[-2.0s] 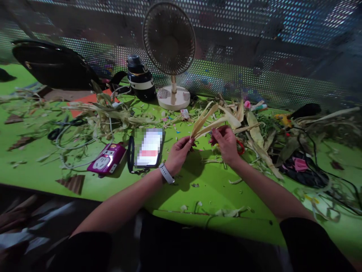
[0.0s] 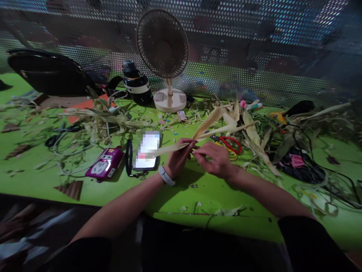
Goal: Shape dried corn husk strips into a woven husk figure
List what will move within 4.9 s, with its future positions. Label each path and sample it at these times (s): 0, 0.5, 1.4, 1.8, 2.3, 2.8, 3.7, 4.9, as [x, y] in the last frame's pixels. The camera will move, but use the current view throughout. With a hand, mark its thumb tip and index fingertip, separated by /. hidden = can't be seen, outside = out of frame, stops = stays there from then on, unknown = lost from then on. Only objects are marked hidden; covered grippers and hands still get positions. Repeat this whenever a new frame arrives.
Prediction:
bunch of dried corn husk strips: [196, 137] [197, 138] [191, 141] [189, 139] [183, 134] [195, 141] [197, 143] [191, 137]
left hand: [195, 145]/[194, 143] [198, 145]/[192, 145] [191, 140]/[188, 146] [192, 141]/[190, 148] [186, 136]/[188, 141] [195, 146]/[194, 156] [200, 152]/[201, 159] [194, 143]/[193, 151]
right hand: [195, 156]/[192, 157] [201, 139]/[204, 137] [198, 158]/[189, 156] [198, 159]/[189, 157] [197, 162]/[190, 159] [201, 143]/[198, 143] [200, 144]/[198, 136] [199, 144]/[198, 142]

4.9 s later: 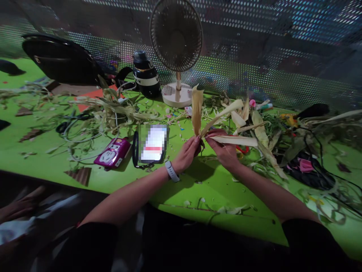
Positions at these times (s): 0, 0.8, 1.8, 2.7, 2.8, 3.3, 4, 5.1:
left hand: [203, 138]/[200, 147] [204, 142]/[205, 147] [202, 138]/[201, 151] [197, 133]/[198, 141] [197, 132]/[200, 138] [201, 136]/[204, 139] [204, 138]/[208, 142] [201, 138]/[205, 141]
right hand: [207, 140]/[206, 138] [209, 139]/[209, 137] [205, 143]/[204, 141] [210, 137]/[210, 136] [216, 132]/[215, 133] [246, 114]/[243, 116] [212, 132]/[211, 132] [207, 138]/[207, 139]

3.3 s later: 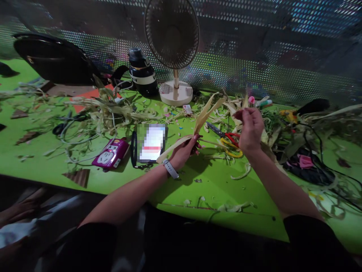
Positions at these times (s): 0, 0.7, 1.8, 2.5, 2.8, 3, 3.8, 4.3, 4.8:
left hand: [199, 135]/[202, 138] [202, 137]/[207, 140] [200, 137]/[204, 139] [197, 136]/[202, 133] [198, 136]/[202, 133] [198, 136]/[202, 133] [203, 138]/[199, 146] [201, 138]/[204, 135] [204, 141]/[204, 141]
right hand: [244, 111]/[241, 113] [210, 130]/[209, 131] [206, 136]/[206, 138] [204, 140]/[205, 141] [204, 140]/[205, 142] [204, 140]/[205, 142] [206, 136]/[206, 139] stops

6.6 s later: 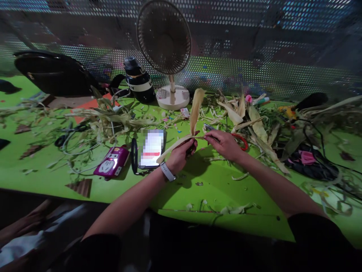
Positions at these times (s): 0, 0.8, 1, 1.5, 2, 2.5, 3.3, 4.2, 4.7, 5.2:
bunch of dried corn husk strips: [193, 133] [193, 131] [188, 130] [188, 131] [199, 135] stops
left hand: [196, 140]/[199, 137] [194, 136]/[193, 142] [191, 134]/[191, 142] [191, 135]/[193, 141] [205, 149]/[206, 148] [201, 143]/[200, 149] [201, 143]/[201, 151] [200, 144]/[202, 149] [202, 145]/[203, 150] [200, 142]/[201, 146]
right hand: [205, 139]/[203, 140] [213, 134]/[212, 135] [215, 138]/[216, 140] [218, 133]/[218, 135] [186, 160]/[183, 145] [205, 135]/[206, 137] [211, 130]/[211, 131] [207, 139]/[204, 137] [208, 132]/[209, 138] [209, 131]/[208, 139]

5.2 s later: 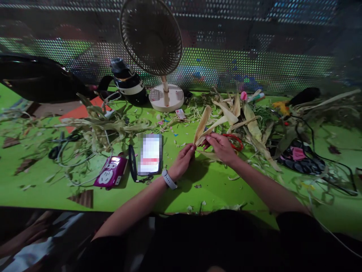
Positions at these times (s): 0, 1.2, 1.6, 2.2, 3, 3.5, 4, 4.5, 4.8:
bunch of dried corn husk strips: [197, 139] [192, 153] [197, 139] [200, 137] [197, 143] [197, 144] [185, 139] [188, 137] [191, 138]
left hand: [197, 147]/[198, 150] [182, 138]/[184, 139] [200, 150]/[199, 156] [198, 148]/[199, 151] [200, 153]/[198, 151] [196, 152]/[197, 152] [188, 142]/[192, 149] [188, 141]/[192, 149] [194, 145]/[194, 152]
right hand: [205, 137]/[205, 144] [196, 153]/[197, 155] [202, 143]/[198, 143] [198, 145]/[198, 144] [197, 151]/[193, 152] [194, 152]/[188, 149] [194, 155]/[194, 149] [201, 143]/[201, 145] [204, 139]/[202, 140]

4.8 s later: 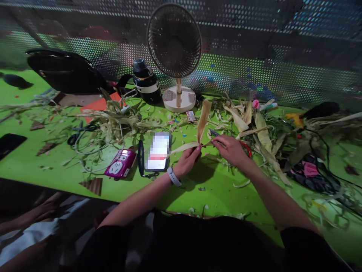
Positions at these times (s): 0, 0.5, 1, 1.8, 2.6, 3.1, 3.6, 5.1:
bunch of dried corn husk strips: [200, 140] [197, 139] [205, 145] [202, 139] [200, 143] [201, 145] [203, 142] [215, 139]
left hand: [203, 146]/[202, 154] [199, 143]/[200, 150] [207, 154]/[205, 154] [205, 149]/[205, 154] [196, 142]/[199, 155] [199, 146]/[198, 154] [205, 151]/[203, 156] [207, 152]/[203, 159]
right hand: [213, 142]/[210, 143] [213, 144]/[210, 141] [196, 163]/[192, 157] [212, 148]/[207, 139] [205, 155]/[199, 157] [207, 149]/[205, 148] [208, 147]/[207, 148] [218, 133]/[212, 141]

